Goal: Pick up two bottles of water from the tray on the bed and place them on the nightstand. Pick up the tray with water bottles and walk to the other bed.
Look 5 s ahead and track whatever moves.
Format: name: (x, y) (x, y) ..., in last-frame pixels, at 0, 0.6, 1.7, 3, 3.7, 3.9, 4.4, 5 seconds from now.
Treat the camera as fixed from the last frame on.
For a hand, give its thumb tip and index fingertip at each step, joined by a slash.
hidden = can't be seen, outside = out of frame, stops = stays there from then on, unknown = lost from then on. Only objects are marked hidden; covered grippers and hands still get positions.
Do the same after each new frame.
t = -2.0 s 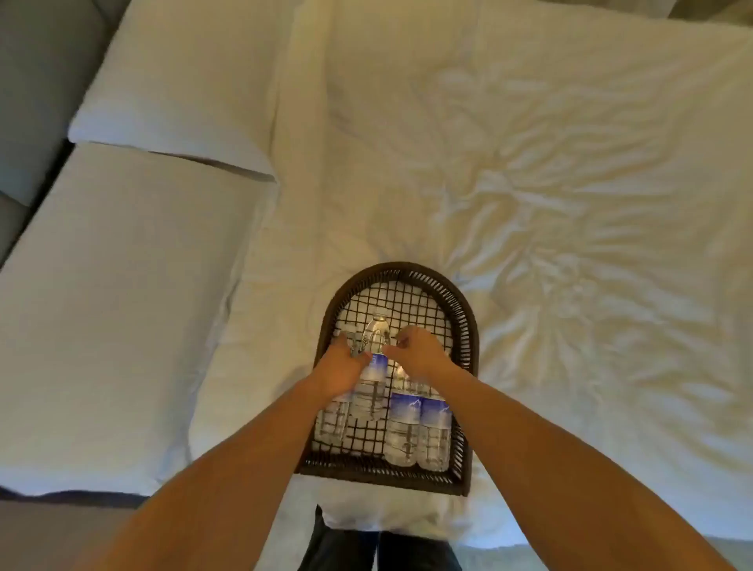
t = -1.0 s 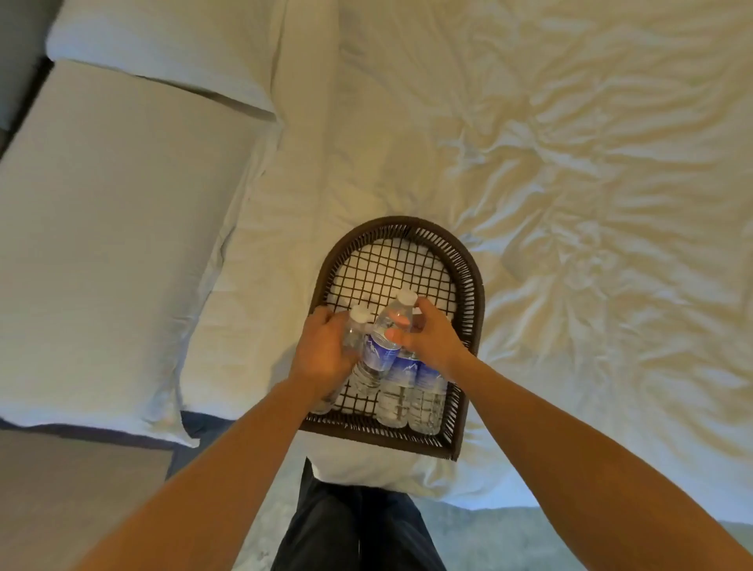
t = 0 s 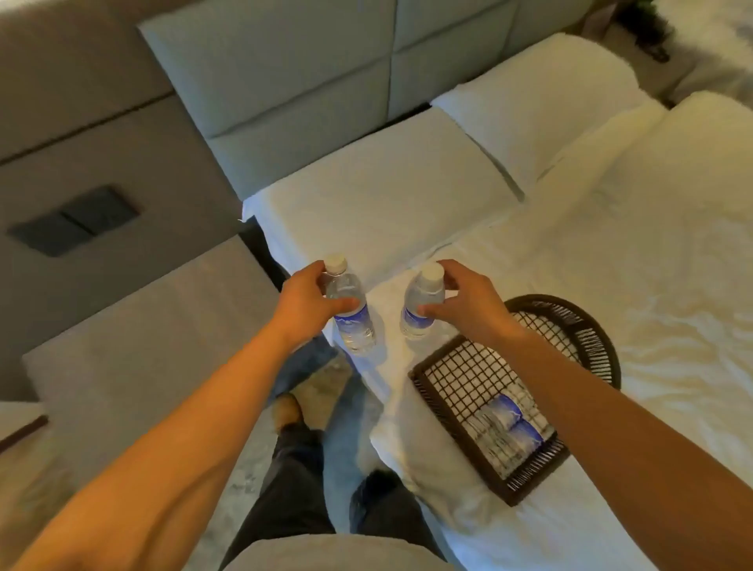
water bottle with blue label: (348, 306) (193, 271) (182, 251) (196, 248) (194, 255) stops
water bottle with blue label: (422, 303) (228, 249) (217, 236) (218, 232) (216, 241) stops
left hand: (357, 303)/(339, 273) (180, 250)/(164, 245) (184, 250)/(152, 233) (200, 262)/(184, 260) (205, 273)/(188, 275) (213, 296)/(202, 297) (270, 348)/(271, 344) (438, 387)/(427, 370)
right hand: (418, 309)/(426, 274) (204, 247)/(209, 222) (213, 243)/(197, 214) (218, 246)/(216, 233) (226, 251)/(232, 234) (236, 277)/(247, 264) (336, 358)/(362, 353) (532, 491)/(550, 491)

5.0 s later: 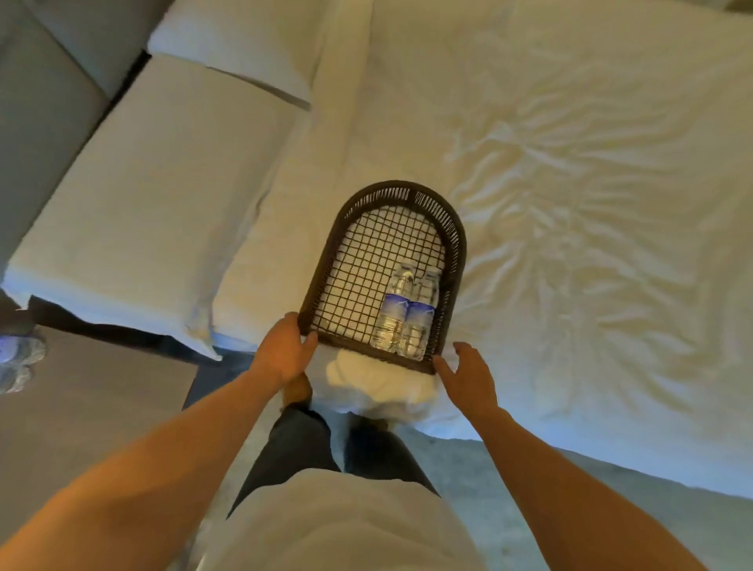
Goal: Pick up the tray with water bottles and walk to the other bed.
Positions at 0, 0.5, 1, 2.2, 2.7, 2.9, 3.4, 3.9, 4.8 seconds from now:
dark wicker tray: (385, 278) (390, 271) (391, 270) (661, 500) outside outside outside outside outside
left hand: (314, 333)/(301, 324) (334, 305)/(317, 290) (324, 302)/(323, 294) (542, 425)/(547, 417) outside outside outside outside outside
right hand: (435, 357)/(452, 346) (426, 334)/(435, 334) (425, 343)/(423, 332) outside outside outside outside outside outside

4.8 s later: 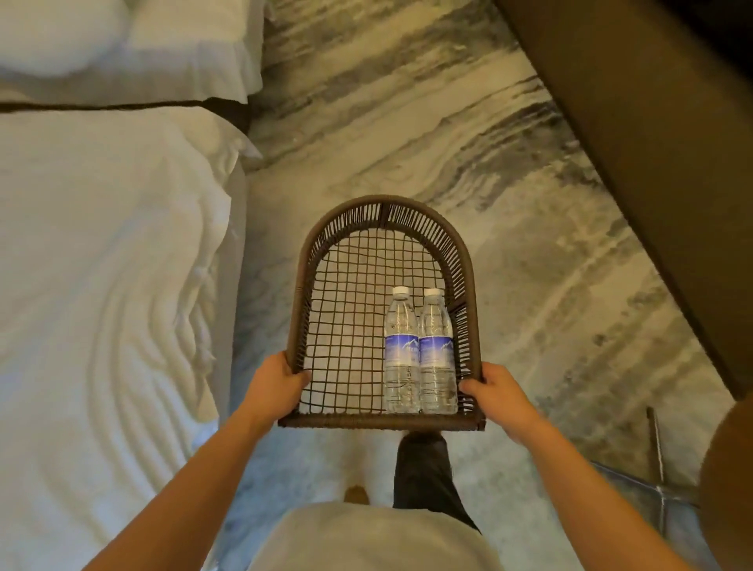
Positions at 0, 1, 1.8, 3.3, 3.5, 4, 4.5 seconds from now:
dark wicker tray: (384, 318) (295, 67) outside outside outside outside outside
left hand: (306, 376)/(301, 380) (271, 91)/(271, 85) (194, 1)/(192, 6) outside outside outside outside
right hand: (462, 386)/(450, 376) (354, 71)/(348, 63) outside outside outside outside outside

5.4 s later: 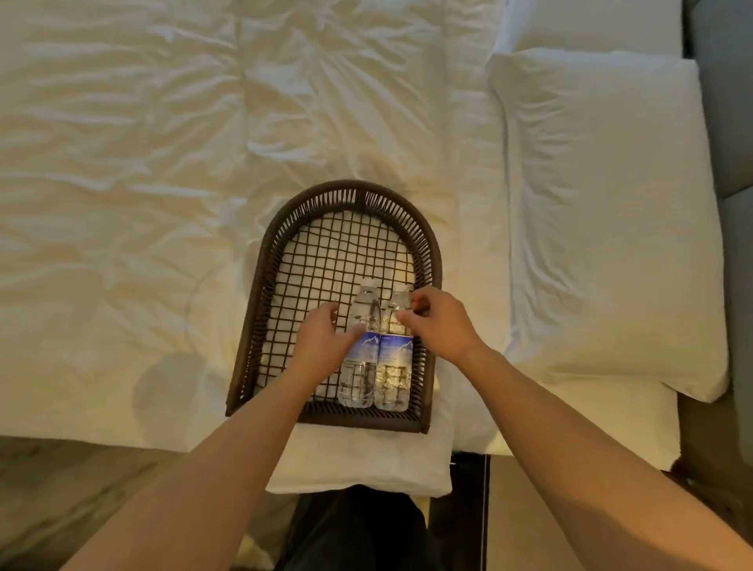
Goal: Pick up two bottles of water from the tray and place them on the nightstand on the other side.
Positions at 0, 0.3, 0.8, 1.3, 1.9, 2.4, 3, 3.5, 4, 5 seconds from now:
water bottle with blue label: (361, 346) (361, 345) (342, 343) (346, 336) (503, 330) (720, 561) outside outside outside outside
water bottle with blue label: (395, 350) (394, 347) (380, 347) (386, 341) (536, 355) outside outside outside outside outside
left hand: (364, 326)/(336, 303) (384, 323)/(354, 308) (352, 326)/(340, 310) (355, 329)/(350, 305) (520, 338)/(529, 289) outside outside outside outside outside
right hand: (398, 312)/(408, 303) (390, 307)/(394, 315) (374, 324)/(376, 301) (373, 329)/(379, 309) (542, 376)/(569, 343) outside outside outside outside outside

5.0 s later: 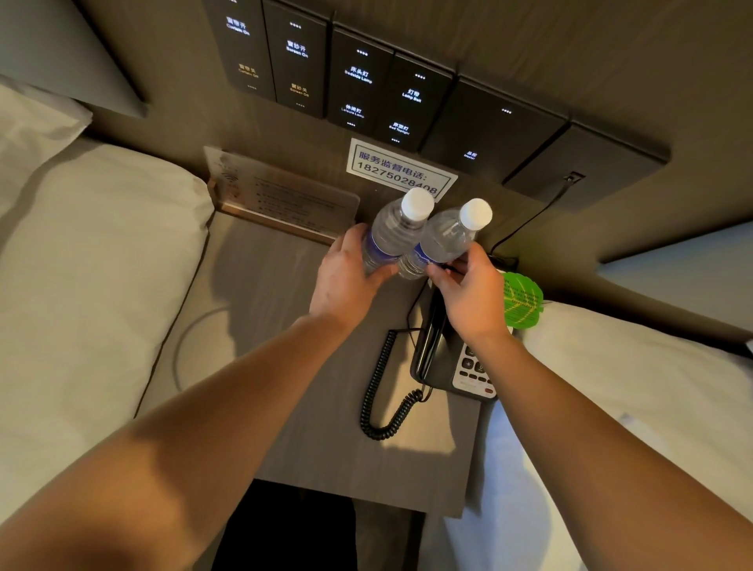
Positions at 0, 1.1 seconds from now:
left hand: (394, 265)/(365, 226) (399, 239)/(384, 209)

